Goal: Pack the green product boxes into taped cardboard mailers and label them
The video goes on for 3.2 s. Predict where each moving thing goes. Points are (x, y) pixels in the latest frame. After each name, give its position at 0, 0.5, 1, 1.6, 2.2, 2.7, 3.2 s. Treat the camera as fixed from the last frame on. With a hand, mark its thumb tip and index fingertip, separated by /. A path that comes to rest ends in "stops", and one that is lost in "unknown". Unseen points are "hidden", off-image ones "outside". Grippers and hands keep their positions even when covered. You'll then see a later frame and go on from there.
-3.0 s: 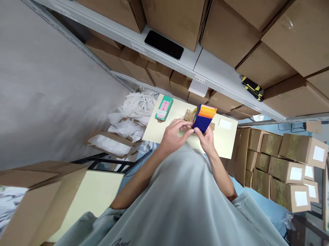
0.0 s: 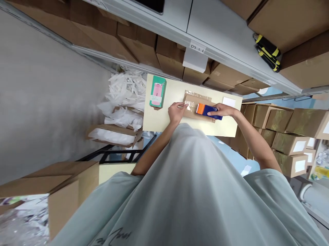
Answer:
blue and orange tape dispenser: (209, 111) (234, 117) (229, 119) (225, 117) (233, 26) (231, 29) (231, 29)
left hand: (186, 104)/(184, 104) (186, 105)/(185, 106) (184, 105)/(182, 105) (181, 108)/(177, 106) (234, 63)/(246, 36) (194, 97)/(190, 87) (193, 110)/(183, 108)
right hand: (206, 117)/(213, 117) (232, 122)/(235, 122) (225, 123)/(230, 123) (222, 119)/(224, 119) (240, 42)/(241, 29) (232, 70)/(241, 52) (205, 112)/(214, 109)

